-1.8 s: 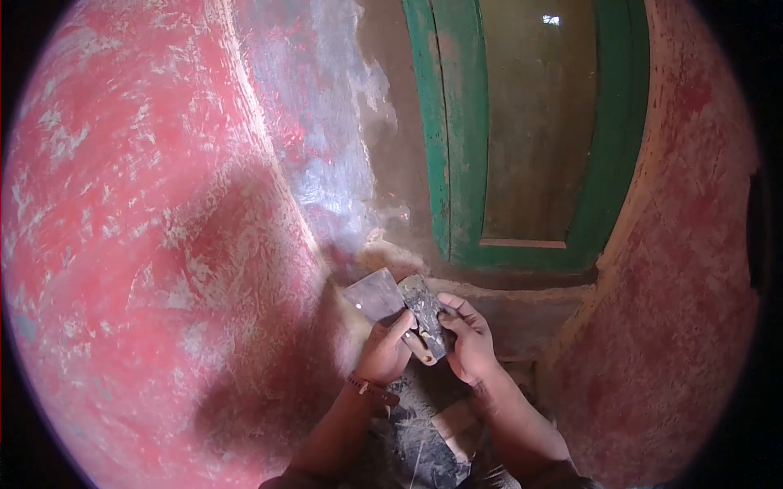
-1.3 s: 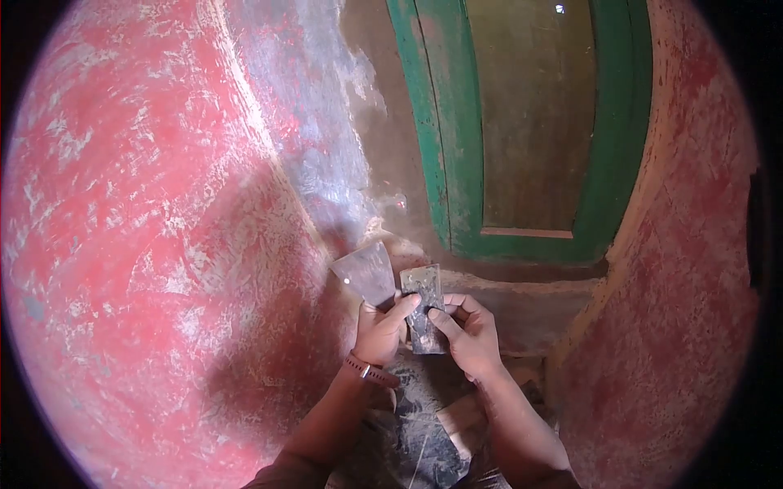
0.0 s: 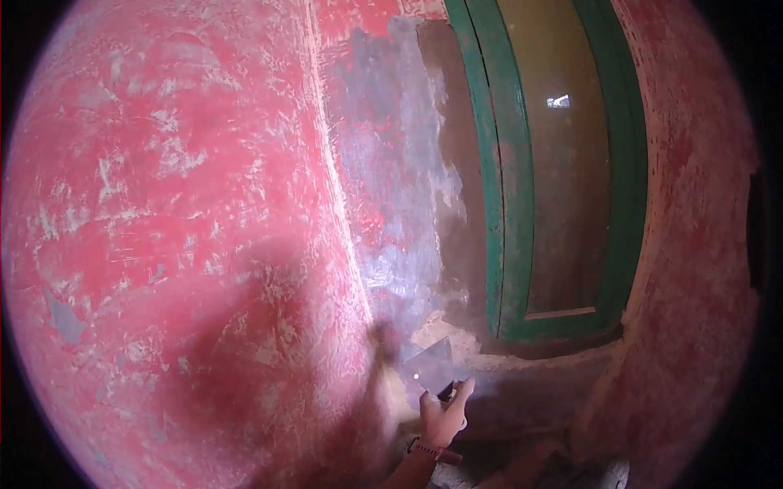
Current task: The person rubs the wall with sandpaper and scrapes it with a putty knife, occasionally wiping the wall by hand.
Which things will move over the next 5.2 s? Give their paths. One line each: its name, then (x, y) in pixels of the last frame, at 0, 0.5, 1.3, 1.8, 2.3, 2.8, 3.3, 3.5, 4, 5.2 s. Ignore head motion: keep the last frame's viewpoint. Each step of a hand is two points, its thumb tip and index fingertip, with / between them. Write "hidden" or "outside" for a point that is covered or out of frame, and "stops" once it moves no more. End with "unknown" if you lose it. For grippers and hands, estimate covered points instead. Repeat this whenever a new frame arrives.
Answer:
metal putty knife: (434, 370) (447, 369) (500, 373) (442, 364) (448, 328) (433, 292) (426, 321) (436, 322) (428, 327) (438, 326)
folded piece of sandpaper: hidden hidden hidden (504, 381) (503, 346) (503, 278) (490, 274) (491, 271) (490, 267) (484, 235)
left hand: (469, 383)/(462, 387) (484, 378)/(478, 389) (516, 382)/(511, 371) (471, 366)/(465, 377) (488, 342)/(480, 342) (447, 302)/(454, 312) (431, 309)/(428, 313) (440, 308)/(436, 310) (433, 317)/(429, 317) (437, 314)/(429, 296)
right hand: (411, 440)/(420, 430) (412, 450)/(421, 442) (446, 444)/(457, 439) (511, 385)/(503, 374) (499, 364)/(521, 329) (497, 302)/(502, 270) (477, 293)/(482, 267) (477, 289)/(482, 265) (478, 282)/(482, 259) (473, 253)/(476, 230)

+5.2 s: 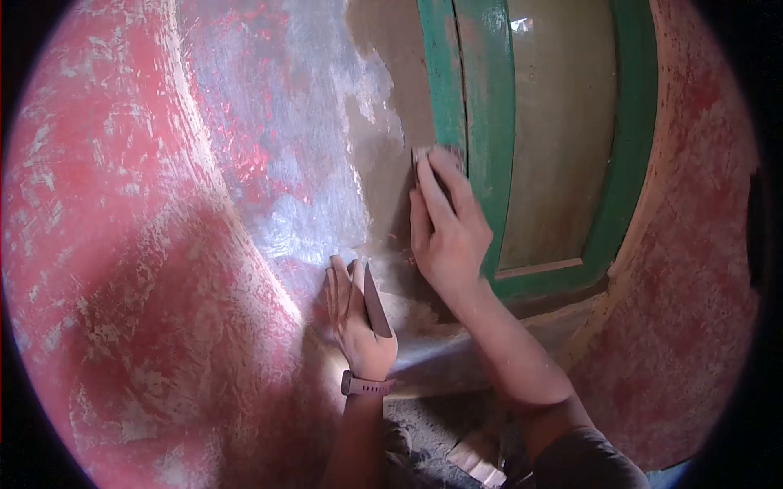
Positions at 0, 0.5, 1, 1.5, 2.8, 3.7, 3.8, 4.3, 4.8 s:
folded piece of sandpaper: (437, 166) (433, 198) (442, 238) (430, 186) (418, 62) (422, 31) (422, 53) outside outside
right hand: (419, 195)/(422, 160) (414, 224)/(419, 193) (425, 258)/(428, 232) (408, 212)/(416, 177) (399, 100)/(406, 59) (397, 66)/(404, 26) (401, 84)/(405, 39) (392, 22)/outside (386, 13)/outside

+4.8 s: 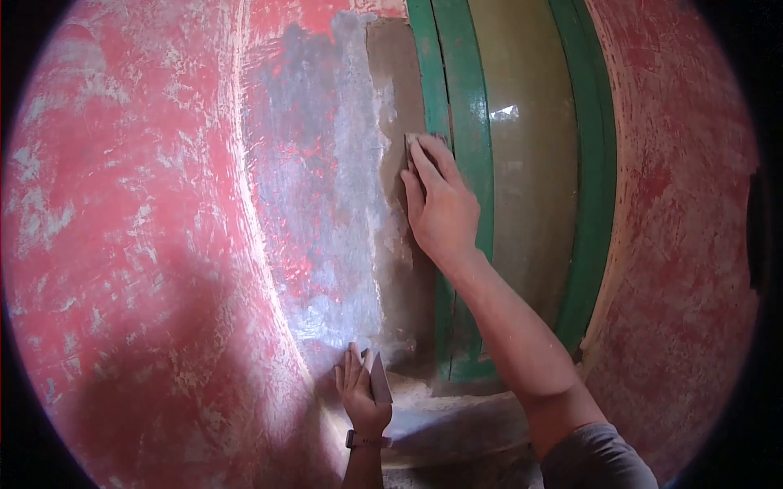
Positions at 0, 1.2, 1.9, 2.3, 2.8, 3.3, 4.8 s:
metal putty knife: (379, 383) (380, 383) (380, 382) (378, 377) (348, 179) (350, 182) (347, 185)
folded piece of sandpaper: (426, 149) (427, 121) (418, 75) (418, 70) (417, 87) (415, 83) (389, 55)
left hand: (377, 370)/(370, 351) (374, 376)/(369, 350) (375, 374)/(371, 353) (377, 370)/(368, 347) (345, 197)/(332, 154) (356, 204)/(329, 152) (349, 206)/(331, 158)
right hand: (409, 177)/(415, 144) (410, 145)/(415, 117) (402, 97)/(406, 72) (404, 92)/(408, 68) (402, 110)/(405, 84) (402, 102)/(403, 78) (377, 74)/(379, 53)

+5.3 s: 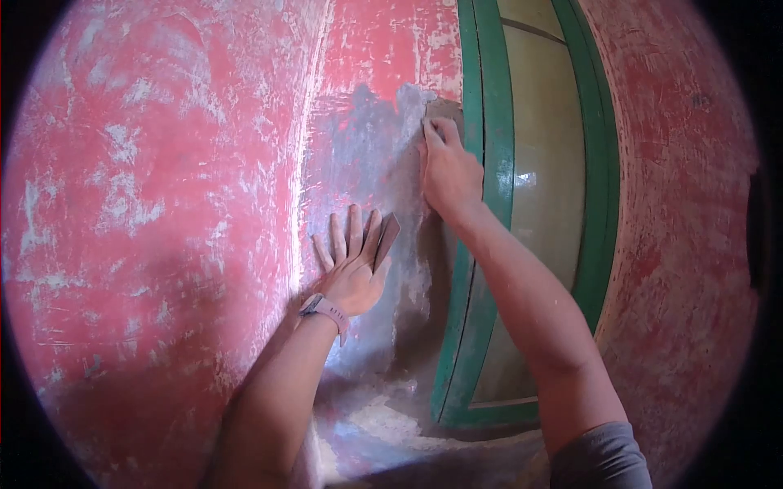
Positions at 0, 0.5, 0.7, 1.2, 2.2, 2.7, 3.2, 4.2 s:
folded piece of sandpaper: (438, 130) (440, 114) (439, 136) (443, 114) (440, 124) (452, 164) (470, 147) (463, 185)
right hand: (425, 149)/(430, 128) (430, 133)/(431, 110) (429, 156)/(433, 133) (433, 138)/(437, 117) (425, 144)/(429, 122) (445, 179)/(451, 154) (458, 165)/(461, 142) (449, 201)/(452, 181)

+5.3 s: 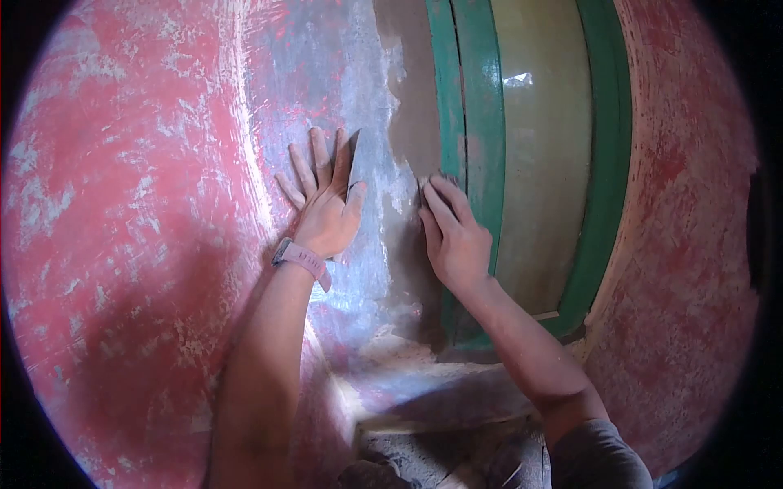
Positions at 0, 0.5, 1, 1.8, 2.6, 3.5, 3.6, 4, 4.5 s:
folded piece of sandpaper: (438, 191) (445, 209) (441, 240) (433, 287) (445, 285) (450, 278) (451, 275) (451, 286) (450, 278)
right hand: (425, 209)/(426, 182) (432, 226)/(434, 200) (426, 259)/(431, 234) (420, 301)/(422, 283) (431, 300)/(436, 281) (435, 294)/(440, 272) (435, 292)/(440, 270) (436, 301)/(439, 280) (433, 294)/(438, 271)

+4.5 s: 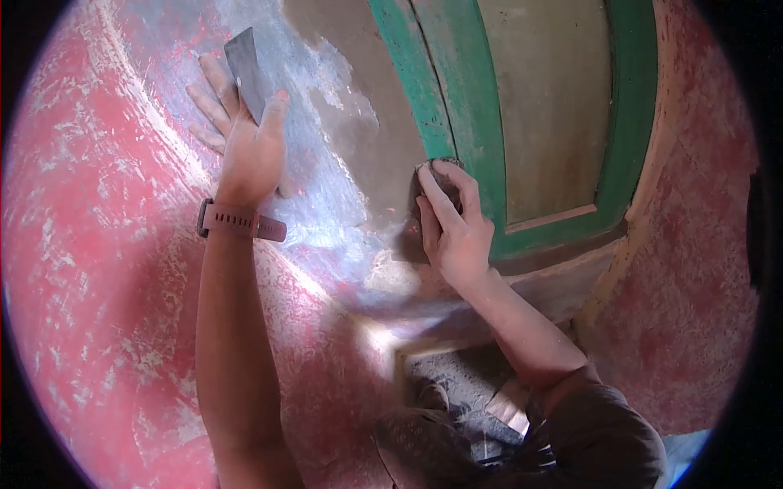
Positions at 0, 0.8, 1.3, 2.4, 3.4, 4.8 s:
metal putty knife: (247, 72) (249, 72) (251, 73) hidden hidden (424, 274)
folded piece of sandpaper: (443, 180) (425, 178) (420, 176) (394, 208) (372, 175) (540, 353)
right hand: (426, 206)/(421, 175) (409, 210)/(405, 177) (401, 199)/(395, 170) (392, 221)/(377, 206) (370, 198)/(354, 179) (510, 349)/(505, 321)

